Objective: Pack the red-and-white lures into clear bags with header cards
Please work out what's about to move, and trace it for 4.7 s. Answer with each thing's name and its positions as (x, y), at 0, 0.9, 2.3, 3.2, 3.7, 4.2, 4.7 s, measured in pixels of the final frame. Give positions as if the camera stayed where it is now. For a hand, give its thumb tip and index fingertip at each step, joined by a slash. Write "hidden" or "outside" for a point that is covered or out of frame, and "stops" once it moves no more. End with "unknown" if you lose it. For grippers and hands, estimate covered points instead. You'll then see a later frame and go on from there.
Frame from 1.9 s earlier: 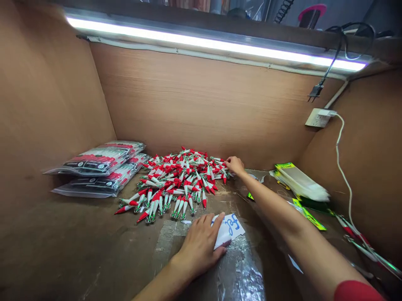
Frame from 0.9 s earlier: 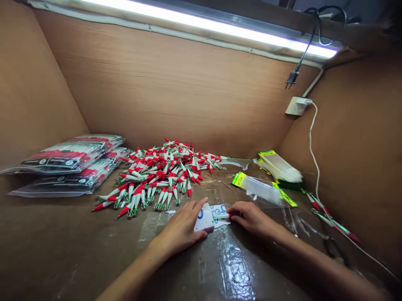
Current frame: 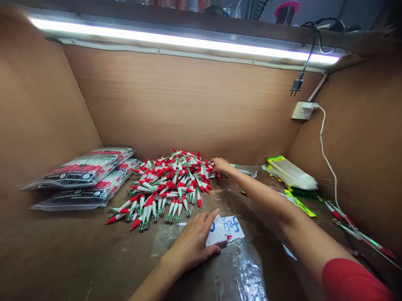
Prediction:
red-and-white lure: (229, 237) (235, 242) (237, 240) (236, 245) stops
red-and-white lure: (212, 165) (248, 204) (234, 229) (233, 232) stops
left hand: (218, 251)/(220, 210) (224, 252)/(228, 215) (223, 253)/(226, 215) (225, 262)/(227, 221) (224, 268)/(226, 222) (224, 270)/(226, 222) (224, 262)/(226, 222)
right hand: (210, 164)/(210, 161) (256, 194)/(255, 205) (239, 230)/(235, 231) (231, 160)/(231, 159) (217, 161)/(217, 158) (214, 165)/(214, 162) (234, 157)/(232, 152)

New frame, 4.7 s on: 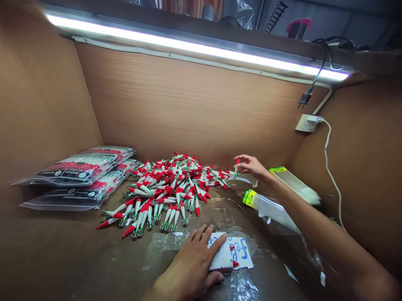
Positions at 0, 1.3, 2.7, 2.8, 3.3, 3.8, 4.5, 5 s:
red-and-white lure: (232, 248) (235, 246) (242, 258) (241, 258) (238, 259) (238, 261) (240, 258) (241, 257)
red-and-white lure: (237, 166) (249, 220) (240, 248) (239, 249) (235, 249) (235, 249) (239, 248) (239, 247)
red-and-white lure: hidden hidden hidden hidden hidden (223, 161) (259, 211) (249, 235)
left hand: (222, 282)/(226, 236) (224, 271)/(225, 229) (229, 282)/(233, 234) (229, 284)/(232, 234) (230, 292)/(229, 232) (230, 289)/(228, 231) (225, 274)/(228, 229) (226, 275)/(227, 230)
right hand: (237, 166)/(234, 161) (262, 219)/(258, 229) (243, 218)/(236, 216) (240, 202)/(235, 202) (216, 170)/(217, 167) (220, 163)/(222, 162) (271, 218)/(265, 214) (260, 236)/(254, 234)

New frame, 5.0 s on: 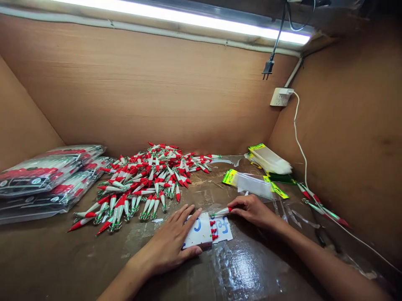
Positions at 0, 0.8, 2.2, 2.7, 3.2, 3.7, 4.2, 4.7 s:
white cardboard sleeve with blue lettering: (204, 232) (202, 231) (207, 233) (207, 232) (204, 231) (204, 231) (204, 230) (205, 220)
red-and-white lure: (223, 212) (213, 223) (206, 219) (206, 219) (209, 223) (210, 221) (211, 219) (216, 212)
red-and-white lure: hidden hidden hidden (216, 154) (230, 187) (231, 197) (226, 193) (229, 193)
left hand: (200, 250)/(202, 211) (200, 253)/(202, 212) (202, 261)/(207, 217) (203, 260)/(205, 215) (202, 253)/(205, 214) unknown
right hand: (232, 211)/(228, 210) (210, 218)/(209, 217) (211, 159)/(211, 155) (213, 154)/(214, 151) (232, 187)/(231, 179) (234, 200)/(234, 193) (234, 195)/(229, 190) (238, 195)/(236, 189)

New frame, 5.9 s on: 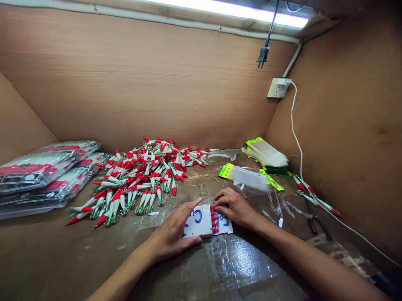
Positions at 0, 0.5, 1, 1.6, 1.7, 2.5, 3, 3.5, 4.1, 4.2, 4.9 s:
white cardboard sleeve with blue lettering: (202, 222) (206, 223) (205, 223) (201, 229) (201, 229) (201, 229) (196, 231) (225, 247) (227, 238) (234, 244) (234, 263)
clear bag with yellow header card: (244, 176) (244, 176) (238, 174) (215, 218) (214, 214) (160, 236) (145, 256) (148, 238) (156, 245) (157, 244) (151, 241)
red-and-white lure: (215, 232) (216, 232) (216, 234) hidden hidden hidden hidden hidden hidden hidden (217, 262)
red-and-white lure: (215, 225) (216, 226) (216, 228) hidden hidden hidden hidden hidden hidden hidden (219, 255)
red-and-white lure: (215, 219) (216, 220) (216, 222) hidden hidden hidden hidden hidden hidden hidden (220, 248)
red-and-white lure: (214, 214) (214, 215) (214, 217) hidden hidden hidden hidden hidden hidden hidden (223, 243)
red-and-white lure: (214, 207) (214, 210) (213, 211) hidden hidden hidden hidden hidden hidden hidden (225, 237)
left hand: (198, 239)/(202, 201) (199, 239)/(204, 206) (194, 231)/(197, 201) (201, 207)/(191, 185) (203, 212)/(197, 193) (135, 231)/(117, 204) (132, 259)/(142, 227) (150, 238)/(150, 241) (175, 278)/(182, 270) (168, 277)/(180, 267) (161, 260)/(163, 261)
right hand: (216, 208)/(214, 209) (228, 192)/(224, 186) (245, 179)/(244, 182) (216, 198)/(207, 201) (212, 200)/(204, 201) (191, 227)/(197, 230) (205, 254)/(189, 214) (227, 271)/(215, 238) (220, 271)/(222, 250) (233, 265)/(236, 238) (246, 282)/(237, 250)

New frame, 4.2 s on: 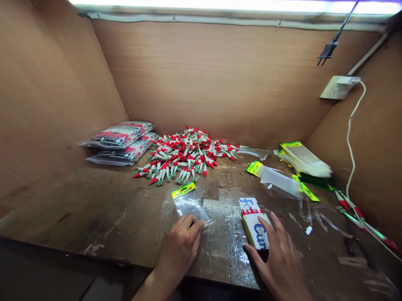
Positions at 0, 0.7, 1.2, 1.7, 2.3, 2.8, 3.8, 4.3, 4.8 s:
white cardboard sleeve with blue lettering: (255, 226) (254, 239) (252, 233) (259, 237) (255, 261) (257, 245) (250, 247) (248, 247) (247, 241)
clear bag with yellow header card: (190, 206) (187, 201) (195, 198) (209, 216) (205, 198) (207, 198) (211, 209) (213, 213) (209, 207)
red-and-white lure: hidden (238, 233) (238, 227) (237, 242) (235, 265) (238, 244) hidden hidden hidden
red-and-white lure: hidden (240, 229) (241, 222) (239, 236) (237, 257) (241, 238) hidden hidden hidden
red-and-white lure: hidden (242, 224) (244, 219) (241, 231) (237, 248) (242, 232) hidden hidden hidden
red-and-white lure: hidden (245, 221) (247, 216) (244, 227) (240, 241) (245, 227) hidden hidden hidden
red-and-white lure: hidden (248, 218) (250, 213) (246, 222) (241, 234) (247, 222) hidden hidden hidden
left hand: (199, 229)/(207, 226) (196, 215)/(196, 217) (194, 214)/(205, 209) (192, 225)/(195, 228) (209, 218)/(218, 214) (218, 225)/(225, 216) (239, 246)/(243, 220) (238, 272)/(250, 240) (232, 260)/(242, 214)
right hand: (252, 241)/(258, 221) (262, 257)/(259, 229) (258, 252)/(261, 222) (219, 233)/(208, 220) (264, 275)/(256, 234) (265, 261)/(262, 223) (252, 260)/(252, 227) (250, 260)/(249, 225) (247, 258)/(249, 226)

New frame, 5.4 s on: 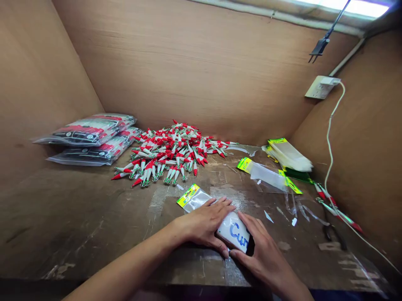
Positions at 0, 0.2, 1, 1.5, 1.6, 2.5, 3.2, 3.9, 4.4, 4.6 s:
white cardboard sleeve with blue lettering: (234, 232) (234, 231) (159, 148) (202, 179) (210, 187) (249, 169) (260, 164) stops
clear bag with yellow header card: (196, 202) (196, 201) (181, 185) (196, 210) (204, 228) (205, 229) (216, 197) (215, 194) (216, 194) (217, 198)
red-and-white lure: hidden hidden hidden hidden (195, 228) (197, 220) (210, 186) (208, 182) (210, 184) (210, 185)
red-and-white lure: hidden hidden hidden hidden (201, 227) (202, 219) (214, 187) (213, 183) (214, 186) (214, 187)
red-and-white lure: hidden hidden hidden hidden (206, 225) (207, 219) (219, 189) (217, 185) (218, 188) (219, 191)
red-and-white lure: hidden hidden hidden hidden (212, 222) (212, 218) (223, 187) (221, 185) (222, 188) (222, 193)
red-and-white lure: hidden hidden hidden hidden (218, 216) (216, 212) (228, 184) (226, 182) (227, 187) (226, 194)
left hand: (229, 260)/(239, 209) (231, 257)/(237, 208) (170, 150)/(189, 138) (186, 166)/(213, 159) (191, 166)/(221, 169) (211, 186)/(219, 175) (220, 192)/(219, 187) (219, 184)/(218, 181) (222, 188)/(217, 185) (222, 189)/(218, 185)

